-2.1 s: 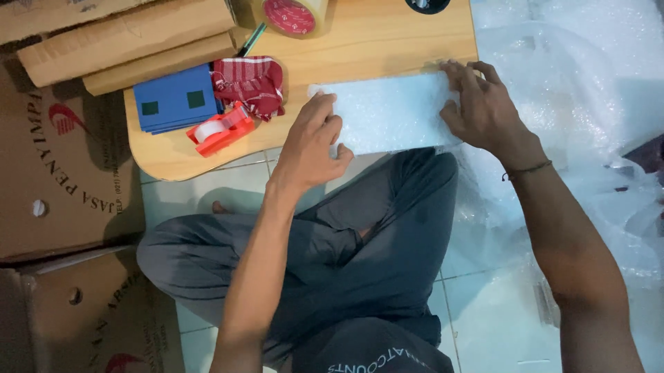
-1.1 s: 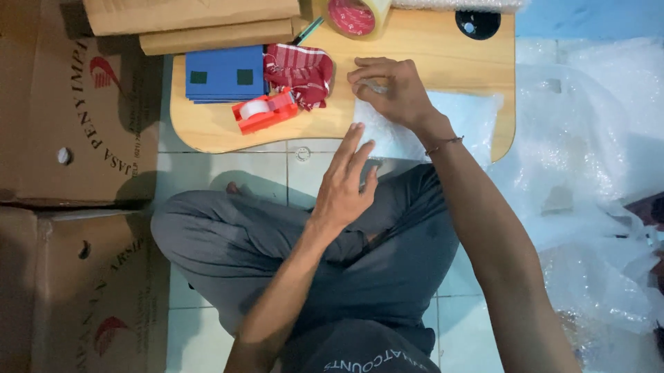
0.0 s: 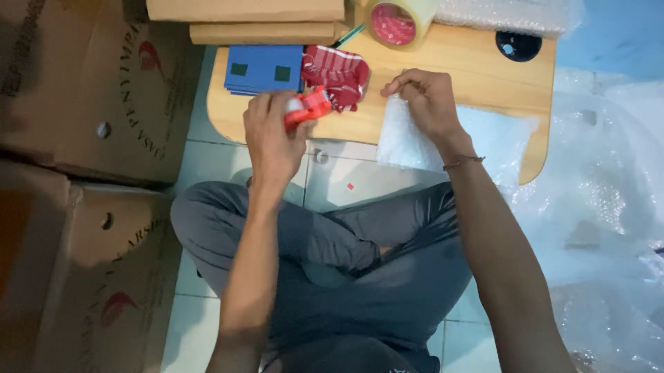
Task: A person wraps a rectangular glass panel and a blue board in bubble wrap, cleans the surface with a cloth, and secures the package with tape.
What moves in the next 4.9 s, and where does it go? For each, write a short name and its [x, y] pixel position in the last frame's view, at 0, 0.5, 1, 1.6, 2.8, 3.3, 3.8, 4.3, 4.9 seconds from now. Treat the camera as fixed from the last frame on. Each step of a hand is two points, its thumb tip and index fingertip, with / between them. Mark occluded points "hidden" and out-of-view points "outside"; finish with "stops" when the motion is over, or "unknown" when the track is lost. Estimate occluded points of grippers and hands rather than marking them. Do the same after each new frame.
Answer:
red tape dispenser: [305, 108] [391, 121] [405, 135] [403, 133] [409, 134] [413, 133] [398, 120] [283, 133] [278, 123]
bubble-wrapped rectangular panel: [456, 142] [458, 157] stops
left hand: [311, 125]/[296, 94] [412, 143]/[397, 108] [415, 146]/[417, 117] [413, 148]/[418, 117] [420, 155]/[415, 117] [423, 153]/[418, 116] [416, 142]/[401, 105] [301, 145]/[272, 117] [464, 122]/[448, 103]
right hand: [403, 92]/[389, 93] [418, 97]/[402, 85] [430, 115]/[427, 110] [440, 134]/[443, 139] [447, 130]/[441, 136] [452, 127]/[446, 135] [458, 117]/[448, 115] [453, 121]/[453, 109] [452, 129]/[451, 119]

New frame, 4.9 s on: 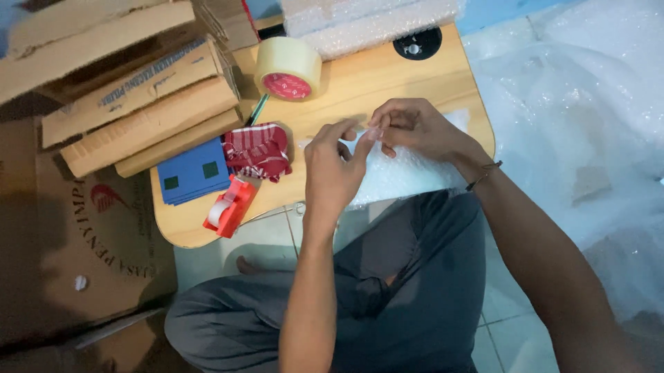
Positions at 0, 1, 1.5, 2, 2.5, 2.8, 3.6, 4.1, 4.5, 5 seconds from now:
bubble-wrapped rectangular panel: [394, 166] [394, 166] [389, 151] [384, 152] [379, 153] [376, 152] [378, 152] stops
left hand: [373, 136]/[355, 122] [321, 186]/[319, 182] [336, 186]/[331, 181] [318, 181]/[318, 178] [318, 175]/[327, 178] [318, 175]/[326, 179] [308, 174]/[315, 188] [322, 175]/[312, 187] [310, 175]/[311, 184] [317, 195]/[324, 202]
right hand: [378, 139]/[372, 129] [357, 140]/[352, 116] [309, 157]/[339, 121] [316, 152]/[338, 119] [317, 149]/[314, 150] [330, 148]/[317, 159] [330, 173]/[324, 161] [332, 173]/[324, 163] [331, 170]/[326, 155] [327, 171]/[330, 152]

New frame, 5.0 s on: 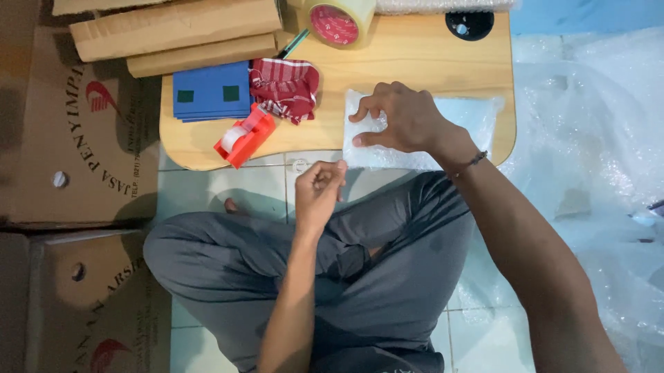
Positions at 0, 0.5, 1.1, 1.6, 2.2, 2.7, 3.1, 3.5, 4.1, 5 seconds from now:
bubble-wrapped rectangular panel: [421, 133] [419, 126] [421, 129] [418, 129] [418, 128] [415, 126] [412, 124] stops
left hand: [340, 165]/[344, 173] [371, 167]/[373, 167] [375, 167]/[379, 168] [376, 168]/[379, 169] [374, 162]/[380, 172] [379, 173]/[379, 167] [373, 168]/[367, 164] [376, 162]/[364, 158] [379, 160]/[367, 152] [372, 160]/[363, 163]

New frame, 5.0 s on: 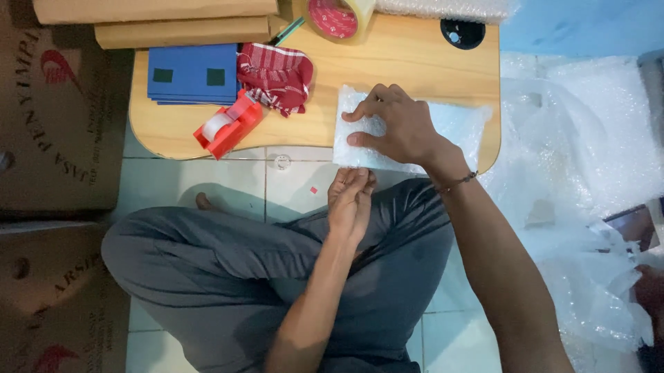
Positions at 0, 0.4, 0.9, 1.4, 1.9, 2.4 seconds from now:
bubble-wrapped rectangular panel: [410, 134] [411, 135] [415, 144] [415, 144] [415, 156] [416, 149]
left hand: [367, 167]/[358, 170] [370, 168]/[362, 161] [339, 190]/[334, 180] [315, 178]/[325, 180] [346, 168]/[350, 178] [347, 165]/[349, 179]
right hand: [347, 139]/[354, 123] [350, 140]/[356, 124] [365, 115]/[355, 116] [492, 106]/[504, 104] [478, 164]/[486, 161] [477, 166]/[494, 158]

